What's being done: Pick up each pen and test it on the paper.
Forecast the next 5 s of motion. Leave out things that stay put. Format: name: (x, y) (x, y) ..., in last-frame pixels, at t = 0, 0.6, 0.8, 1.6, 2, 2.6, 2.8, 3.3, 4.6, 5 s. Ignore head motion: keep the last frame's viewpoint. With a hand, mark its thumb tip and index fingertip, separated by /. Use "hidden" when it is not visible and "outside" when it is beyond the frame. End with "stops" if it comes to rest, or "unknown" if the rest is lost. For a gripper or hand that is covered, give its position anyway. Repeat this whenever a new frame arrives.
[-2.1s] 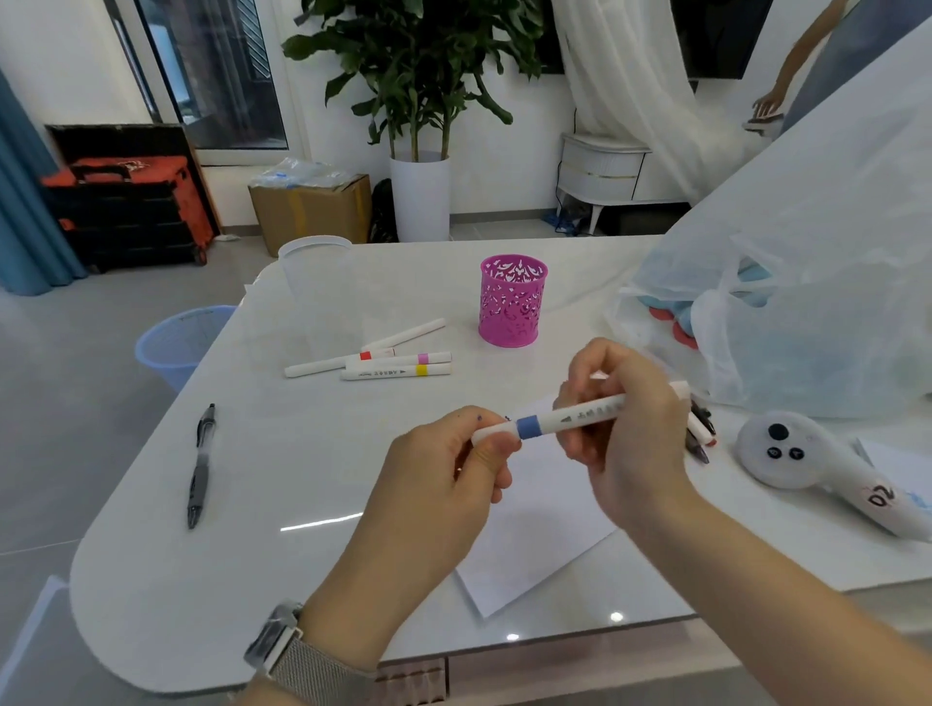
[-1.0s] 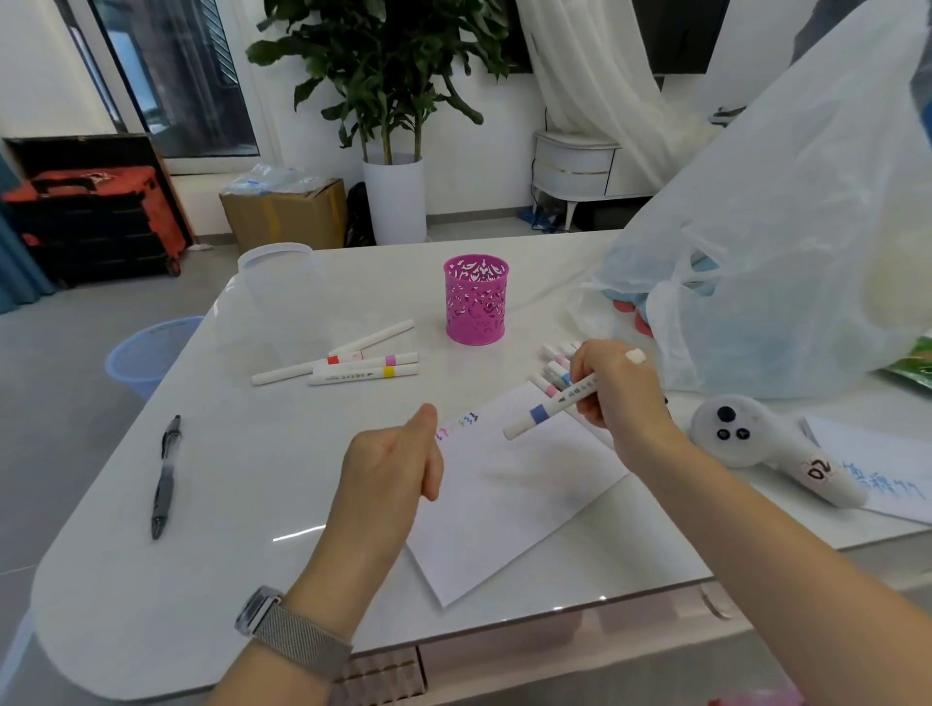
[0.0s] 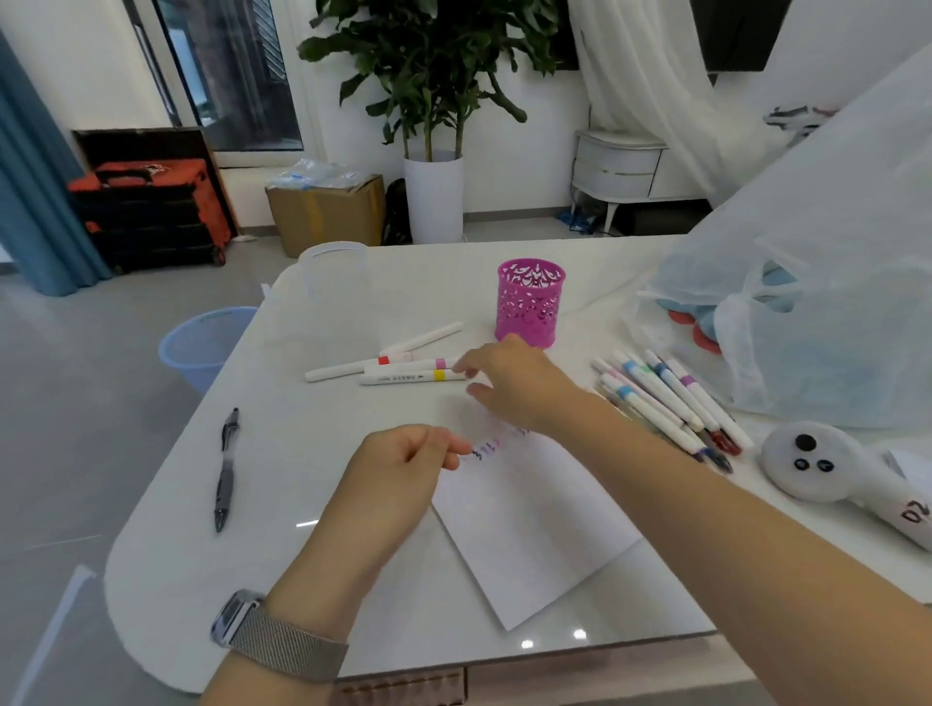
white marker with yellow band: (414, 377) (477, 379) (531, 411) (586, 449) (580, 445) (622, 414) (616, 382) (579, 391) (648, 409) (605, 418)
left hand: (438, 424)/(474, 441) (440, 435)/(445, 418) (502, 444)/(496, 420) (562, 478)/(516, 493) (535, 485)/(506, 520) (554, 530)/(522, 508) (541, 535)/(522, 492) (539, 548)/(522, 524) (516, 456)/(512, 483) (521, 452)/(522, 466)
right hand: (466, 378)/(451, 359) (469, 365)/(484, 383) (516, 423)/(515, 426) (547, 431)/(604, 457) (566, 407)/(617, 433) (562, 407)/(565, 414) (563, 377)/(584, 409) (539, 400)/(564, 413) (620, 373)/(618, 406) (578, 383)/(584, 420)

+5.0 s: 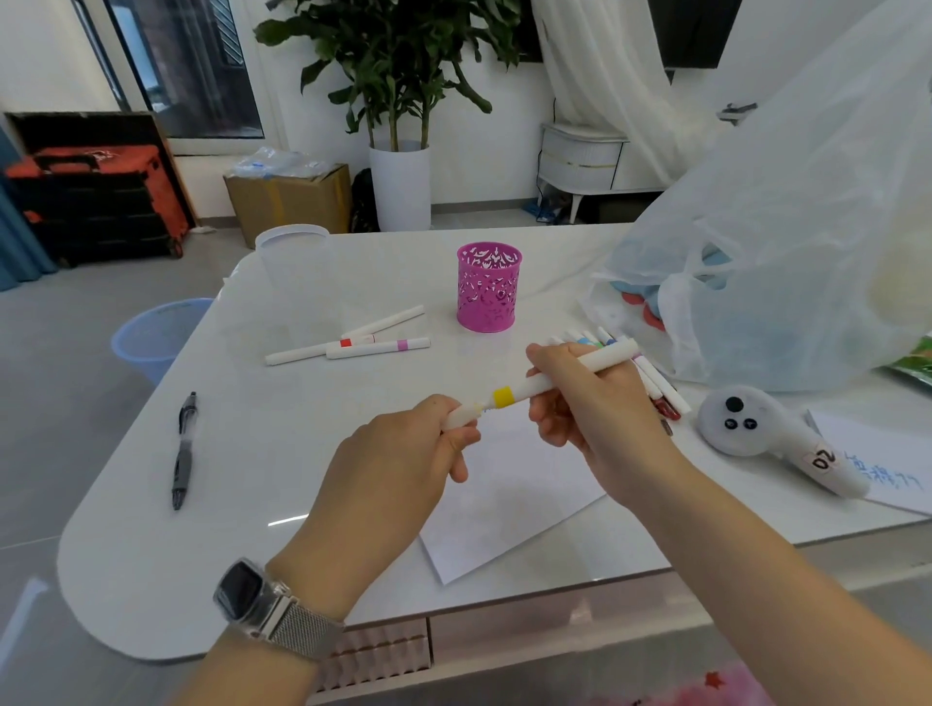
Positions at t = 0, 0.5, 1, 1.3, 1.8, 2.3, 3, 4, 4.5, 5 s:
white marker with yellow band: (548, 380) (506, 393) (506, 434) (505, 450) (612, 356) (599, 365) stops
all-white marker: (383, 322) (383, 322) (383, 322) (383, 322) (383, 322) (383, 322) (390, 288) (538, 410) (603, 340) (548, 360)
left hand: (473, 416)/(475, 429) (465, 401)/(473, 414) (463, 424)/(462, 449) (463, 445)/(461, 482) (449, 394)/(456, 386) (375, 398)/(380, 406) (361, 367)/(365, 350) (511, 461)/(476, 470) (469, 431)/(438, 469) (495, 470)/(462, 489)
right hand: (525, 350)/(530, 383) (531, 361)/(501, 386) (518, 395)/(554, 453) (519, 413)/(549, 469) (635, 358)/(629, 376) (467, 348)/(432, 329) (408, 303)/(409, 306) (522, 399)/(550, 401) (586, 318)/(563, 338) (508, 370)/(535, 385)

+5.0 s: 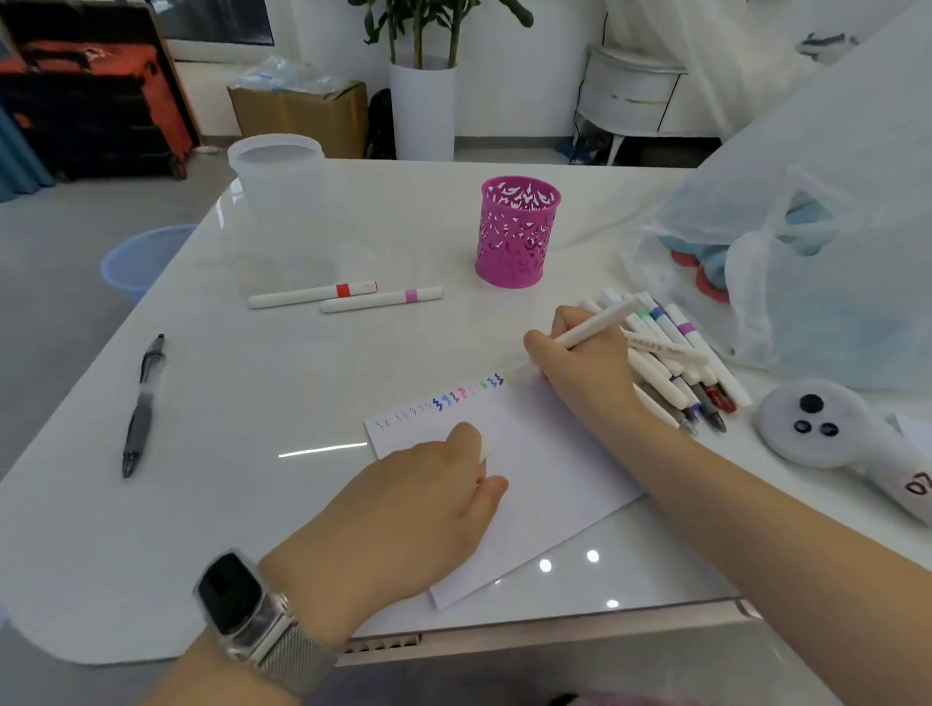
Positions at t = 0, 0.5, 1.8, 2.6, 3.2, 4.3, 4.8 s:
all-white marker: (584, 330) (571, 332) (624, 340) (523, 417) (515, 434) (197, 374) (196, 394)
white marker with lilac band: (382, 298) (382, 298) (382, 298) (382, 298) (382, 298) (371, 300) (429, 289)
left hand: (508, 465)/(466, 489) (506, 459)/(468, 482) (486, 397)/(499, 405) (461, 399)/(455, 438) (442, 427)/(447, 470) (210, 358)/(192, 357) (402, 367)/(394, 334)
right hand: (532, 338)/(563, 358) (531, 348)/(559, 355) (606, 304)/(623, 342) (548, 357)/(581, 437) (530, 374)/(584, 453) (390, 295)/(375, 274) (409, 289)/(410, 292)

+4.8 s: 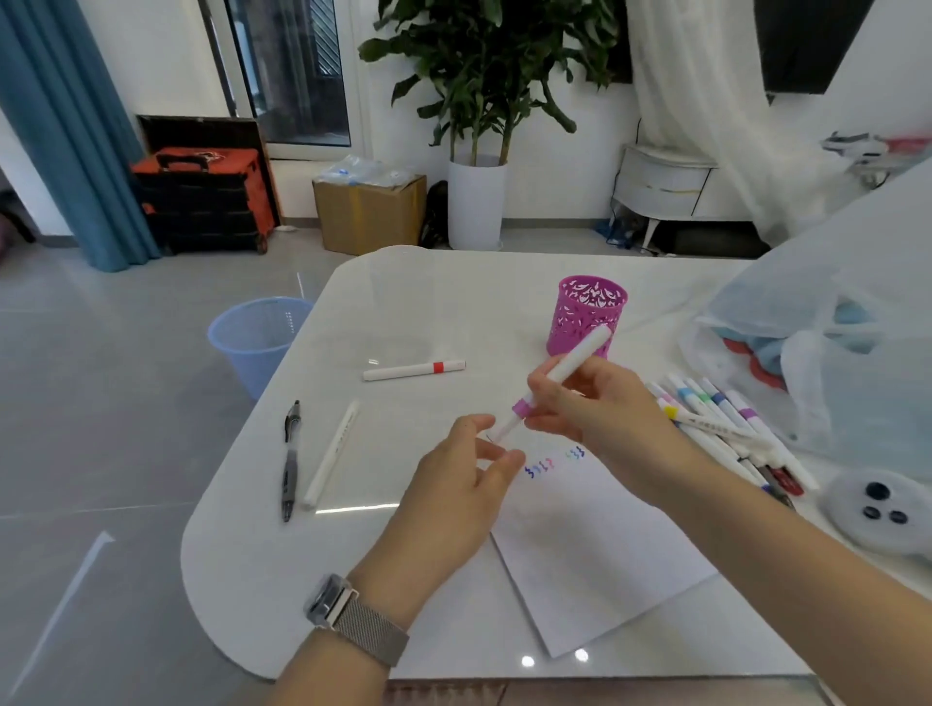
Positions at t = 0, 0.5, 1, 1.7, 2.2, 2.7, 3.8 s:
white marker with lilac band: (549, 381) (679, 474) (726, 496) (746, 416) (676, 415) (663, 426) (732, 419)
left hand: (520, 441)/(507, 412) (625, 502)/(597, 510) (682, 521)/(640, 527) (612, 548)/(585, 508) (601, 556)/(574, 493) (602, 552)/(574, 493) (627, 474)/(620, 492)
right hand: (528, 379)/(528, 381) (630, 447)/(664, 466) (719, 378)/(767, 438) (735, 385)/(721, 390) (643, 393)/(629, 403) (619, 401)/(614, 441) (677, 374)/(679, 392)

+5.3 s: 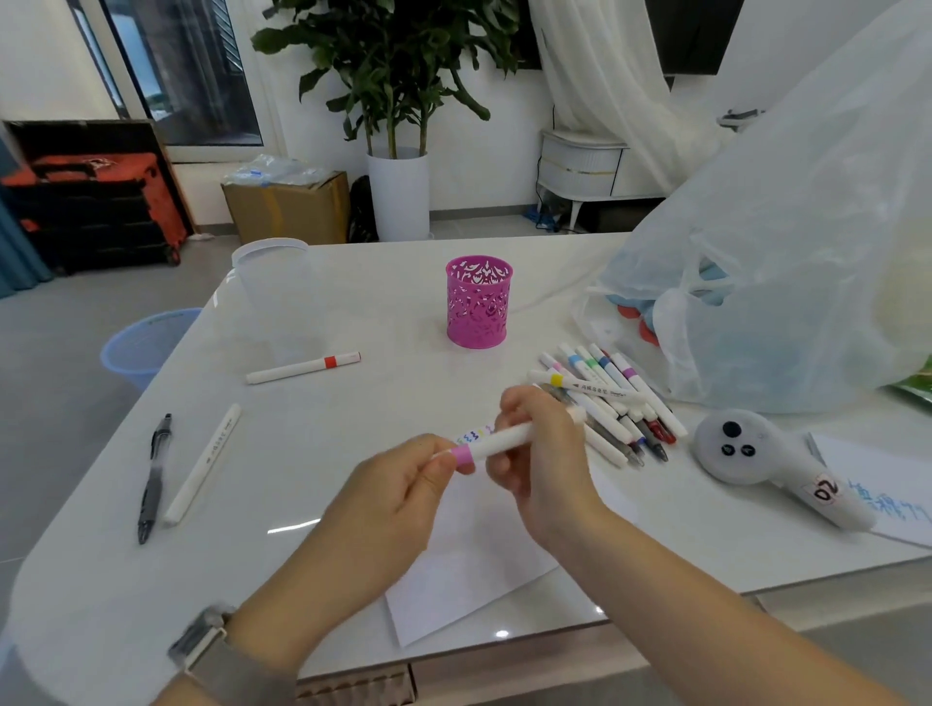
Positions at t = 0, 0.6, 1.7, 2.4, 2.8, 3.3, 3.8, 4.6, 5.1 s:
white marker with lilac band: (510, 437) (601, 333) (601, 395) stops
white marker with red band: (303, 367) (303, 367) (293, 375) (395, 424) (672, 374) (577, 380) (540, 382) (627, 350) (598, 399)
left hand: (452, 446)/(479, 468) (377, 406)/(376, 433) (271, 402)/(275, 397) (421, 454)/(387, 463) (384, 449)/(351, 478) (500, 525)/(473, 508) (500, 533)/(472, 508) (465, 487)/(460, 501) (454, 457)/(449, 472)
right hand: (508, 408)/(507, 412) (632, 343)/(623, 348) (323, 370)/(326, 364) (452, 350)/(477, 403) (701, 351)/(699, 367) (519, 373)/(539, 396) (510, 383)/(518, 409) (578, 317)/(579, 356) (560, 366)/(528, 396)

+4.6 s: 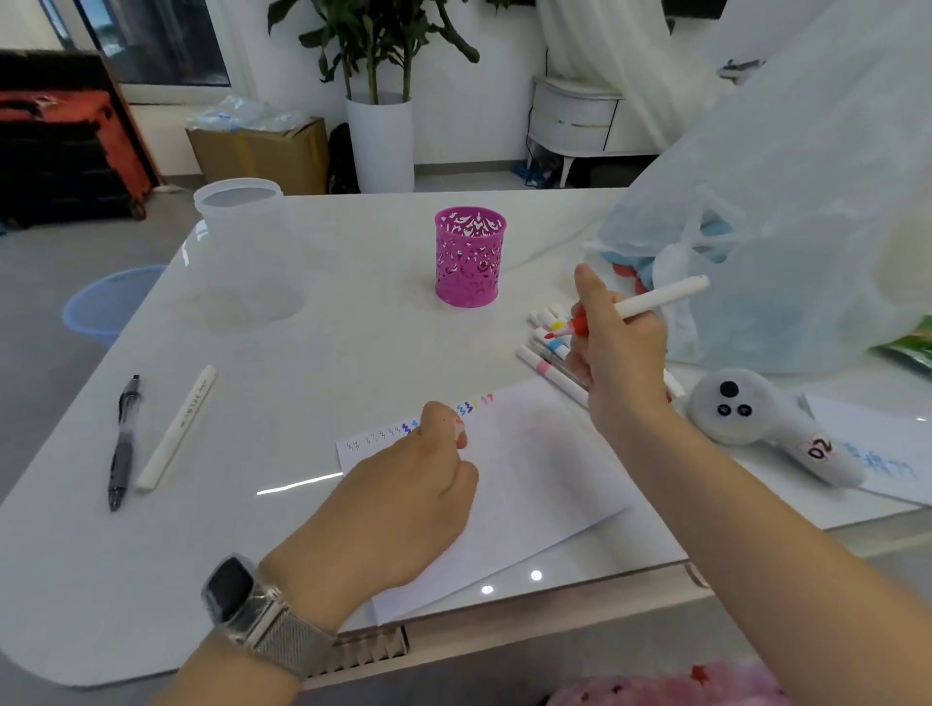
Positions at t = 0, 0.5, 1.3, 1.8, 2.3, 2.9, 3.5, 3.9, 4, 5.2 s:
all-white marker: (176, 428) (176, 428) (176, 428) (176, 428) (176, 428) (176, 428) (176, 428) (176, 428) (176, 428) (283, 270)
white marker with red band: (635, 304) (609, 353) (567, 385) (580, 439) (491, 354) (624, 320) (606, 345) stops
black ballpoint pen: (125, 443) (125, 443) (125, 443) (125, 443) (125, 443) (125, 443) (125, 443) (125, 443) (112, 417) (327, 287)
left hand: (459, 449)/(454, 464) (448, 418)/(443, 434) (487, 417)/(503, 444) (501, 449)/(497, 509) (408, 363)/(436, 390) (417, 407)/(422, 417) (342, 402)/(339, 416) (203, 424)/(147, 418) (197, 431)/(171, 425) (328, 286)/(353, 302)
right hand: (579, 271)/(580, 312) (563, 321)/(528, 353) (557, 333)/(522, 389) (558, 407)/(565, 433) (516, 305)/(533, 335) (636, 329)/(661, 368) (487, 405)/(481, 415) (462, 413)/(440, 410) (456, 408)/(435, 403) (346, 284)/(312, 214)

